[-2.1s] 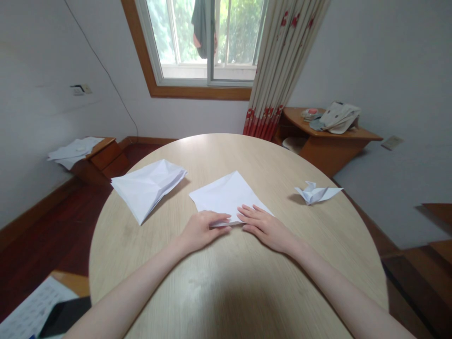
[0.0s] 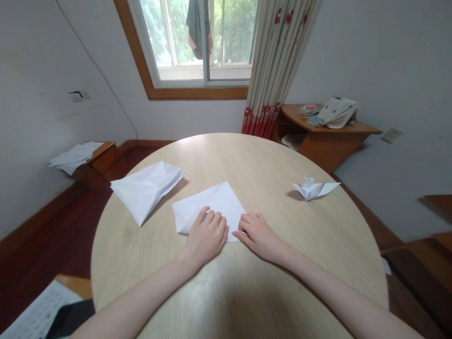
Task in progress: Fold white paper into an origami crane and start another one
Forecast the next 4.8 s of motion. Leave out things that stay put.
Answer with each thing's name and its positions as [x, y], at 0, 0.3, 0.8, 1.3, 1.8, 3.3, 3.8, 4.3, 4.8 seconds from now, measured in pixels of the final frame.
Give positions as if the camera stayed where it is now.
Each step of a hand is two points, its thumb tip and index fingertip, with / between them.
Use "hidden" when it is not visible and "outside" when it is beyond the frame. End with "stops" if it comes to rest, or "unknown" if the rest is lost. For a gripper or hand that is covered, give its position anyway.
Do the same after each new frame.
white square paper sheet: [213, 208] [209, 212] [208, 250] [205, 282] [206, 281] [207, 279] [207, 275] stops
left hand: [227, 225]/[223, 228] [224, 228]/[217, 233] [225, 247]/[215, 257] [240, 251]/[229, 258] [239, 254]/[229, 255] [237, 251]/[230, 253] stops
right hand: [233, 231]/[240, 237] [239, 235]/[244, 240] [243, 238]/[251, 238] [244, 236]/[249, 235] [244, 236]/[249, 235] [252, 223]/[255, 224] [252, 225]/[254, 221] stops

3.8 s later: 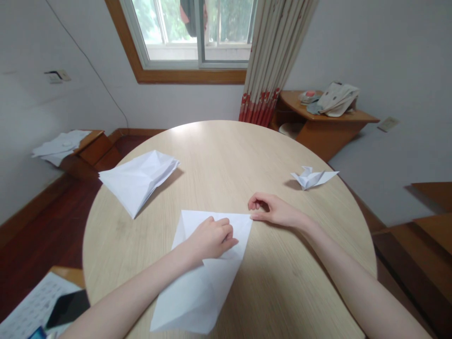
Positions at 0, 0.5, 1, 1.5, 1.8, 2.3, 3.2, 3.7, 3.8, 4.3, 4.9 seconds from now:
left hand: [235, 240]/[227, 243] [234, 240]/[226, 244] [233, 238]/[225, 242] [229, 234]/[221, 238] stops
right hand: [250, 215]/[252, 211] [251, 209]/[250, 213] [250, 213]/[250, 212] [246, 213]/[251, 217] [244, 217]/[249, 222] [241, 231]/[250, 236] [239, 248]/[247, 253] [242, 247]/[252, 255] [241, 246]/[252, 255] [246, 228]/[256, 236] [238, 235]/[249, 237]

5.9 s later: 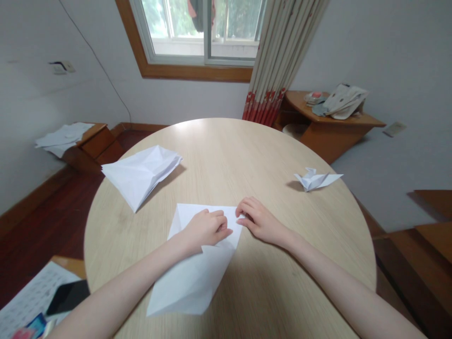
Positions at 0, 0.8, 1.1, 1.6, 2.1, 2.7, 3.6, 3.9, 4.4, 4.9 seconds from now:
white square paper sheet: [198, 254] [209, 259] [211, 259] [207, 241] [213, 201] [219, 198] [226, 196] [224, 198] [225, 191] [226, 190]
left hand: [230, 230]/[220, 234] [239, 248]/[229, 245] [245, 256]/[230, 244] [237, 252]/[225, 238] [223, 220]/[217, 213] [220, 211]/[220, 206] [215, 206]/[218, 193] [215, 205]/[218, 194] [232, 222]/[226, 204] [233, 230]/[226, 203]
right hand: [238, 218]/[239, 220] [239, 209]/[241, 215] [240, 212]/[238, 215] [244, 214]/[235, 204] [244, 218]/[232, 204] [242, 222]/[230, 218] [237, 233]/[225, 219] [244, 238]/[233, 203] [239, 235]/[230, 202] [245, 244]/[234, 200]

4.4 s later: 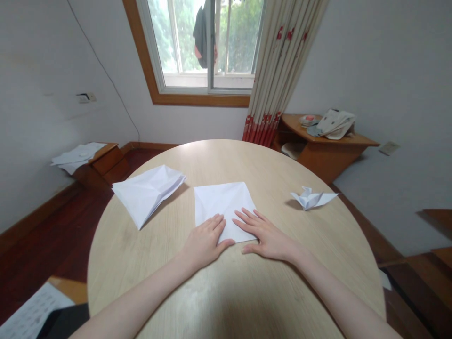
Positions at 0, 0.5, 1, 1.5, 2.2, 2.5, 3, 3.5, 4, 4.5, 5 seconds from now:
white square paper sheet: [225, 209] [227, 208] [228, 207] [230, 207] [231, 205] [233, 207] [239, 211] [239, 211] [239, 210] [236, 217] [236, 219]
left hand: [233, 241]/[227, 222] [234, 249]/[227, 221] [232, 241]/[229, 224] [224, 229]/[228, 223] [228, 233]/[232, 227] [228, 228]/[227, 232] [225, 230]/[217, 237] [225, 236]/[217, 239] [229, 237]/[221, 241] [231, 254]/[227, 257] [237, 268]/[230, 237]
right hand: [240, 254]/[231, 220] [246, 264]/[235, 218] [249, 260]/[238, 215] [255, 231]/[236, 227] [251, 215]/[258, 224] [252, 210]/[262, 221] [255, 205]/[265, 220] [258, 204]/[261, 207] [239, 226]/[236, 227] [243, 234]/[243, 239] [250, 235]/[241, 236]

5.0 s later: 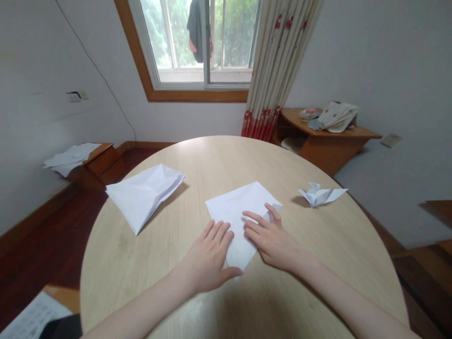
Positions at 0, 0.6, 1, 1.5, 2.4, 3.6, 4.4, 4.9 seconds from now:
left hand: [243, 274]/[235, 239] [244, 278]/[240, 250] [242, 280]/[248, 250] [244, 283]/[248, 249] [245, 276]/[249, 251] [248, 277]/[249, 250] [247, 277]/[249, 251] [243, 275]/[249, 250]
right hand: [256, 237]/[246, 238] [248, 232]/[245, 234] [249, 230]/[245, 233] [251, 230]/[244, 234] [249, 231]/[240, 231] [254, 256]/[265, 269] [261, 236]/[273, 252] [260, 244]/[273, 260]

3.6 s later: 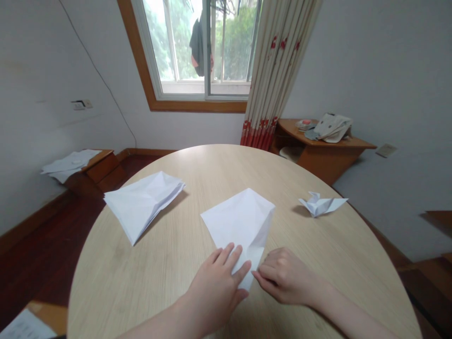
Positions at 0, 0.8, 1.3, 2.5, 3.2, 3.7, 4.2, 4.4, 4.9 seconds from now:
left hand: [250, 293]/[251, 263] [249, 293]/[251, 264] [244, 290]/[250, 263] [233, 283]/[250, 263] [235, 286]/[250, 263] [234, 284]/[250, 264] [232, 278]/[251, 263] stops
right hand: [256, 270]/[268, 284] [263, 248]/[276, 265] [262, 256]/[276, 274] [251, 284]/[267, 298] [263, 247]/[277, 262] [262, 252]/[276, 268] [263, 251]/[266, 261] [265, 252]/[247, 246] [267, 239]/[262, 246]

